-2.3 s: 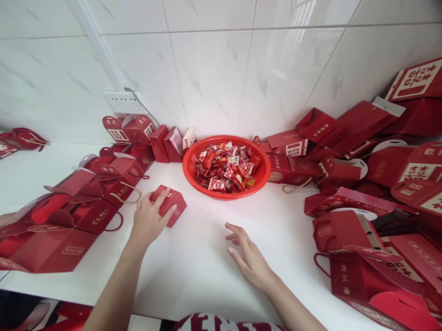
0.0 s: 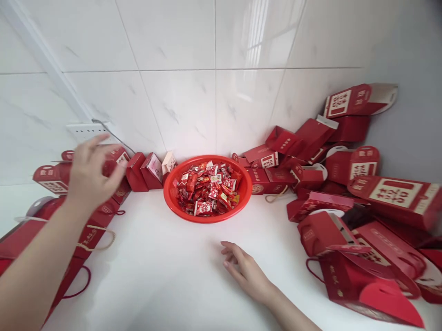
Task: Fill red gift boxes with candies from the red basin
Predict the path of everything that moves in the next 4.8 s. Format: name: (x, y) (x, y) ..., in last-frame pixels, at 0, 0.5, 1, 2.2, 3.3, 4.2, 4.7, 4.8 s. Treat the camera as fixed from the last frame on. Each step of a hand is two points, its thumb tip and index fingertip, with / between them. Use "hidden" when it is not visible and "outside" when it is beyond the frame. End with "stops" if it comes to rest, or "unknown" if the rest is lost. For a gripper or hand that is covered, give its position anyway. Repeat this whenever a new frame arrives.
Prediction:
red gift box with gold emblem and cord handles: (359, 284) (359, 284) (302, 245) (281, 237) (278, 235) (237, 259) stops
left hand: (126, 165)/(120, 145) (245, 285)/(256, 262) (243, 279)/(252, 259) (211, 256)/(217, 251) (209, 252)/(214, 252) (196, 241)/(202, 238) (228, 272)/(230, 266) (224, 272)/(230, 267)
right hand: (229, 262)/(223, 246) (441, 320)/outside (309, 268)/(320, 248) (301, 216)/(295, 209) (287, 227)/(280, 222) (263, 266)/(253, 259) (255, 262)/(244, 238) (257, 252)/(248, 231)

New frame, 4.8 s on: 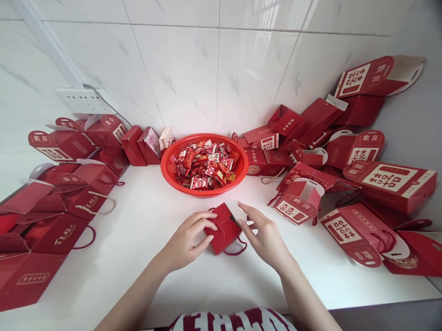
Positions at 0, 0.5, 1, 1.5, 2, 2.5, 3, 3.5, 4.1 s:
red gift box with gold emblem and cord handles: (224, 228) (218, 228) (206, 231) (209, 227) (211, 235) (210, 225) (214, 233) (219, 236) (214, 222)
left hand: (210, 237)/(216, 233) (220, 229)/(216, 226) (188, 222)/(184, 218) (195, 219)/(190, 234) (196, 217)/(190, 233) (212, 240)/(208, 230) (217, 250)/(198, 204) (222, 255)/(203, 206) (216, 240)/(208, 200)
right hand: (242, 222)/(236, 204) (231, 219)/(237, 222) (223, 223)/(230, 237) (221, 220)/(230, 232) (218, 250)/(228, 227) (221, 238)/(221, 239) (226, 235)/(217, 226) (227, 211)/(219, 213) unknown

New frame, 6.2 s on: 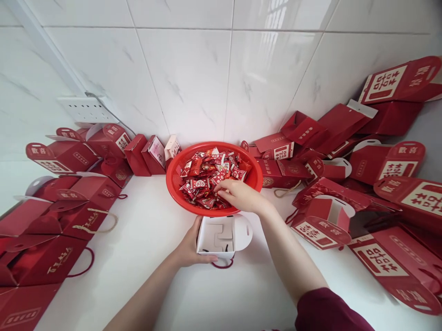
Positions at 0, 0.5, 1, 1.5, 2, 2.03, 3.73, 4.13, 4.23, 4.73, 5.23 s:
red candy packet with white logo: hidden hidden (230, 193) (229, 202) (233, 202) (233, 202) (219, 240) stops
right hand: (221, 190)/(216, 194) (194, 192)/(186, 190) (222, 197)/(221, 201) (225, 214)/(220, 205) (230, 211)/(220, 200) (230, 211)/(220, 200) (218, 202)/(222, 215) (214, 208)/(204, 204) (214, 212)/(203, 207) (211, 200)/(200, 198) (220, 200)/(211, 187)

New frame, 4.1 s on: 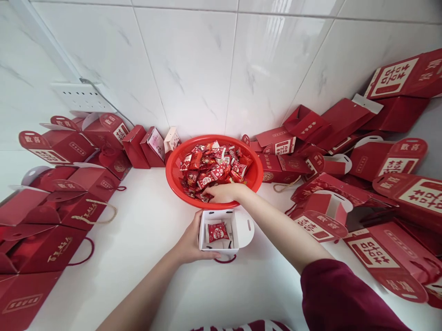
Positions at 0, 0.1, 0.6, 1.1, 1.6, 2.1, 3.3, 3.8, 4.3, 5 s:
small red wrapped candy: hidden hidden hidden (218, 188) (219, 223) (216, 245) stops
right hand: (213, 201)/(203, 197) (213, 205)/(202, 200) (211, 193)/(199, 191) (220, 193)/(211, 180) (226, 203)/(212, 193) (236, 188)/(236, 195) (212, 186)/(220, 195) (216, 179)/(210, 170) (219, 175)/(222, 168) (238, 183)/(230, 174)

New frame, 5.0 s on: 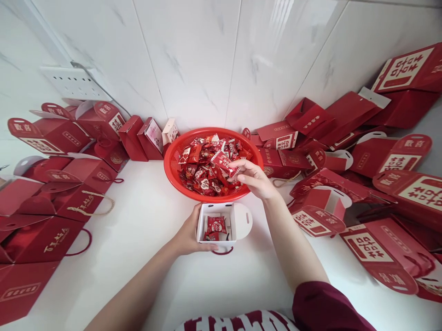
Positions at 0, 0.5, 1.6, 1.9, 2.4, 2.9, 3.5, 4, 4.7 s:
red gift box with gold emblem and cord handles: (217, 225) (217, 226) (229, 239) (234, 242) (229, 252) (233, 267) (227, 293) (220, 282) (207, 268)
red and white patterned candy packet: (224, 165) (228, 213) (228, 236) (228, 236) (228, 236) (228, 236) hidden hidden hidden
left hand: (217, 249)/(212, 205) (218, 250)/(212, 206) (225, 264)/(212, 201) (207, 257)/(197, 211) (213, 261)/(215, 229) (219, 254)/(214, 250) (203, 239)/(204, 226) (204, 226)/(208, 216) (213, 259)/(213, 230)
right hand: (237, 177)/(229, 168) (238, 218)/(229, 220) (262, 213)/(255, 212) (263, 216)/(257, 213) (252, 252)/(239, 224) (244, 248)/(246, 247) (243, 250)/(233, 223) (229, 280)/(230, 238) (226, 260)/(223, 243)

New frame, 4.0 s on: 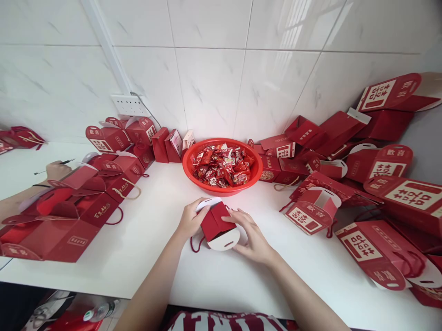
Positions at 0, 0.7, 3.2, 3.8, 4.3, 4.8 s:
red gift box with gold emblem and cord handles: (218, 224) (210, 218) (135, 137) stops
red gift box with cream label and gold stripe: (312, 210) (312, 210) (312, 210) (314, 205) (243, 213) (231, 213)
left hand: (210, 205)/(214, 201) (216, 233)/(217, 210) unknown
right hand: (227, 247)/(229, 212) (225, 232)/(224, 219) (254, 232)/(248, 233) (317, 214)/(323, 207) (285, 227)/(275, 213) (247, 211)/(241, 211)

